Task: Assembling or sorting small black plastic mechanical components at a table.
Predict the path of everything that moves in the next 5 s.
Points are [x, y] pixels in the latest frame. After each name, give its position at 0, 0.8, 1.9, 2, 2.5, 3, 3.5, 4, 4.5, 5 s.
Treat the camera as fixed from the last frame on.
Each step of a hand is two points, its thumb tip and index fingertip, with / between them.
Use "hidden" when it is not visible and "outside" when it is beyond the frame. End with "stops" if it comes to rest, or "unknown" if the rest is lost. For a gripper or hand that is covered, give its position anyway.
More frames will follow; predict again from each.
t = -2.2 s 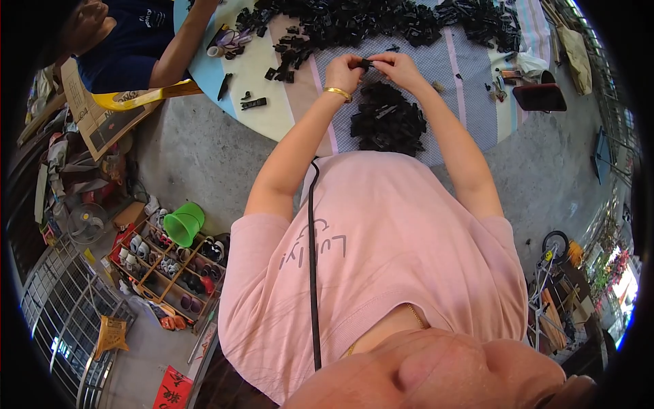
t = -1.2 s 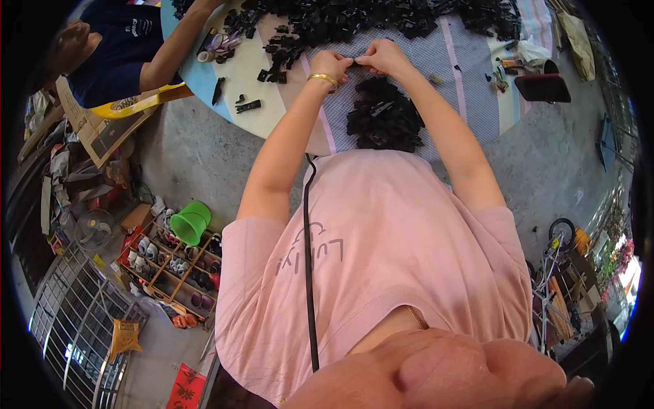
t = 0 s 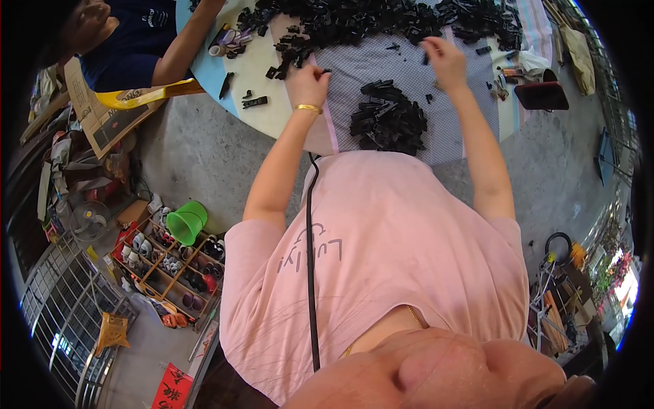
black plastic clip: [426, 56] [372, 68] [365, 66] [364, 65] [373, 88] hidden hidden hidden hidden hidden
black plastic clip: hidden hidden hidden hidden hidden [458, 42] [449, 55] [409, 61] [380, 65] [379, 61]
left hand: [328, 74]/[318, 73] [369, 76]/[362, 68] [362, 67]/[358, 76] [361, 67]/[356, 75] [363, 84]/[359, 82] [386, 108]/[379, 101] [413, 42]/[415, 40] [368, 64]/[368, 56] [358, 54]/[359, 53] [370, 60]/[364, 66]
right hand: [423, 45]/[426, 41] [381, 67]/[378, 63] [366, 65]/[372, 62] [365, 64]/[370, 60] [421, 41]/[421, 37] [460, 48]/[464, 41] [446, 61]/[453, 54] [405, 69]/[409, 58] [386, 72]/[383, 62] [379, 65]/[377, 56]

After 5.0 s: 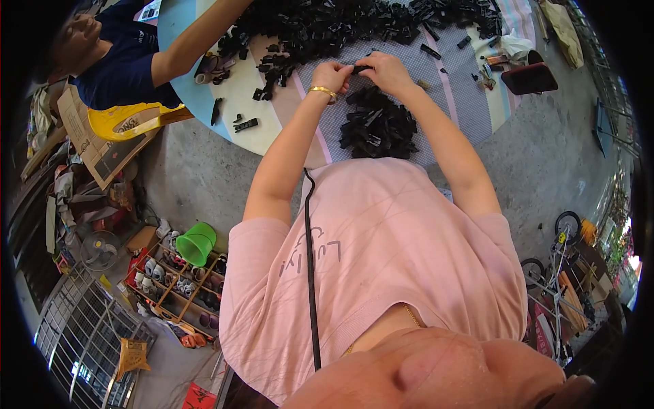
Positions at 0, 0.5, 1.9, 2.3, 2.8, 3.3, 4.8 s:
black plastic clip: hidden hidden [410, 34] [413, 35] [389, 51] [372, 72] [358, 75]
left hand: [351, 68]/[347, 75] [352, 72]/[349, 78] [356, 87]/[358, 85] [363, 75]/[361, 70] [361, 54]/[360, 44] [346, 65]/[341, 57] [352, 73]/[348, 80]
right hand: [361, 72]/[358, 63] [363, 75]/[359, 65] [400, 33]/[411, 29] [399, 40]/[409, 37] [379, 55]/[387, 51] [367, 79]/[368, 69] [357, 67]/[359, 68]

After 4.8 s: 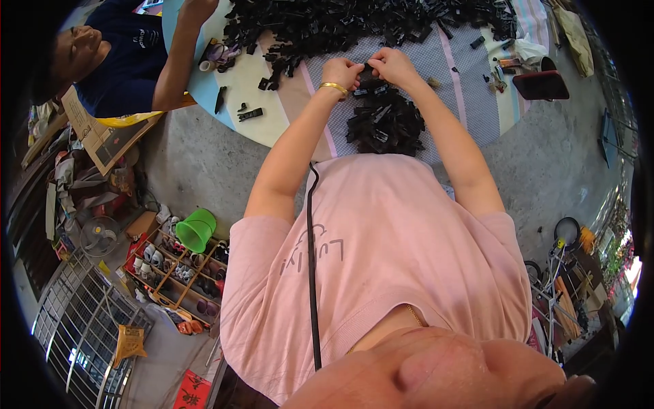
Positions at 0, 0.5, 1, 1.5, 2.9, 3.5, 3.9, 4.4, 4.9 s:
black plastic clip: [367, 69] [379, 76] hidden hidden hidden hidden hidden hidden hidden
black plastic clip: [477, 42] [477, 42] [470, 45] [379, 74] [367, 65] [364, 64] [375, 80] hidden hidden
left hand: [361, 66]/[357, 72] [370, 77]/[366, 75] [387, 44]/[389, 40] [355, 67]/[355, 63] [357, 66]/[352, 67] [360, 63]/[354, 68] [365, 82]/[358, 77] [355, 98]/[350, 85] [299, 192]/[302, 194]
right hand: [367, 60]/[369, 61] [434, 41]/[434, 35] [467, 50]/[467, 42] [373, 78]/[373, 70] [365, 68]/[363, 58] [364, 61]/[371, 63] [386, 75]/[381, 70] [428, 173]/[425, 172] [396, 152]/[395, 146]

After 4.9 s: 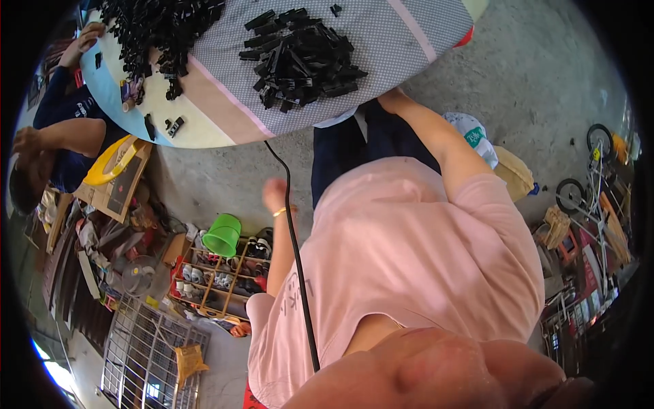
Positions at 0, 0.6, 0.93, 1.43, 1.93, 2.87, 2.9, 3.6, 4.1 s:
heap of assembled black plastic clips: [300, 59] [300, 59] [300, 59] [300, 59] [300, 59] [300, 59] [300, 59] [348, 101] [362, 100]
pale blue plastic bag: [335, 118] [364, 122] [361, 127] [371, 120] [374, 122] [339, 155] stops
left hand: [273, 176]/[276, 176] [355, 142]/[355, 141] [357, 155]/[361, 151] [326, 103]/[318, 92] [367, 124]/[362, 113] [274, 127]/[227, 101] [289, 124]/[239, 88] [350, 136]/[329, 95] [348, 152]/[358, 134]
right hand: [372, 92]/[370, 86] [385, 125]/[383, 120] [369, 85]/[366, 74] [395, 118]/[403, 108] [371, 110]/[363, 100] [357, 85]/[354, 62] [337, 80]/[332, 53] [362, 113]/[365, 93] [380, 126]/[381, 117]

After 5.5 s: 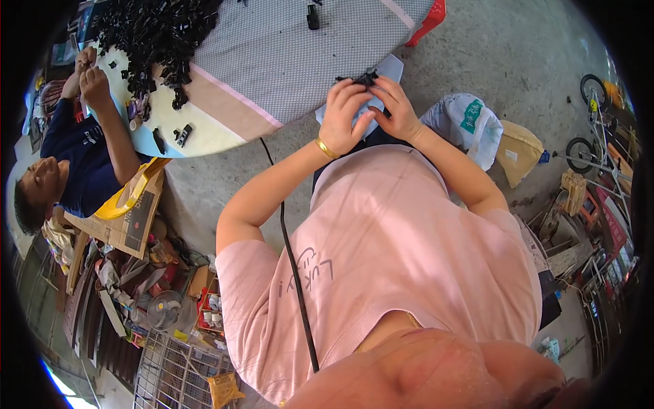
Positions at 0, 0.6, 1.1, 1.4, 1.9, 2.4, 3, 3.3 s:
pale blue plastic bag: [368, 104] [368, 104] [352, 104] [351, 105] [338, 109] hidden hidden hidden
black plastic clip: [313, 17] [313, 17] [363, 97] hidden hidden hidden hidden hidden
left hand: [370, 114]/[369, 98] [309, 67]/[308, 61] [234, 140]/[229, 135] [268, 150]/[271, 146] [270, 149]/[273, 145] [236, 151]/[237, 148] [212, 169]/[210, 164] [193, 123]/[193, 117]
right hand: [373, 108]/[370, 89] [329, 46]/[326, 30] [365, 106]/[356, 99] [368, 118]/[362, 110] [354, 115]/[351, 108] [307, 140]/[293, 128] [363, 83]/[352, 77] [342, 90]/[332, 83]

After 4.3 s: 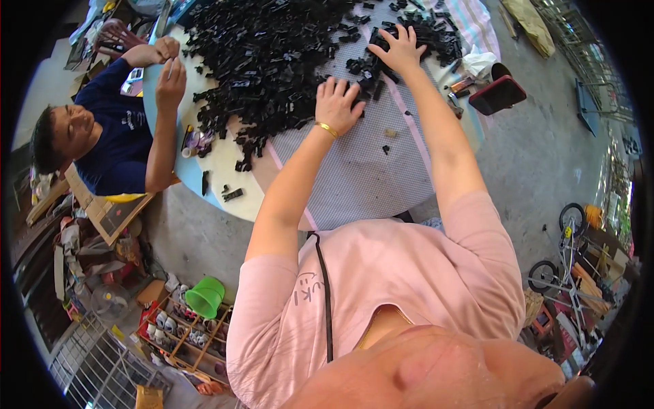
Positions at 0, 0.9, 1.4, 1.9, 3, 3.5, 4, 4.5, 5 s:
black plastic clip: hidden hidden hidden [396, 116] [362, 170] [351, 180] [345, 179] [353, 185] [352, 188]
bunch of small black plastic parts: [337, 97] [307, 155] [301, 168] stops
bunch of long black plastic parts: [393, 51] [331, 170] stops
left hand: [360, 104]/[355, 88] [316, 163]/[323, 150] [320, 183]/[330, 176] [337, 166]/[350, 156] [343, 185]/[340, 174] [340, 183]/[334, 176] [341, 181]/[335, 184] [345, 186]/[336, 192] [354, 151]/[350, 142]
right hand: [369, 49]/[379, 32] [399, 146]/[395, 138] [380, 134]/[382, 126] [394, 126]/[398, 117] [360, 177]/[361, 169] [349, 186]/[348, 178] [347, 181]/[352, 179] [361, 157]/[365, 156] [372, 129]/[373, 121]

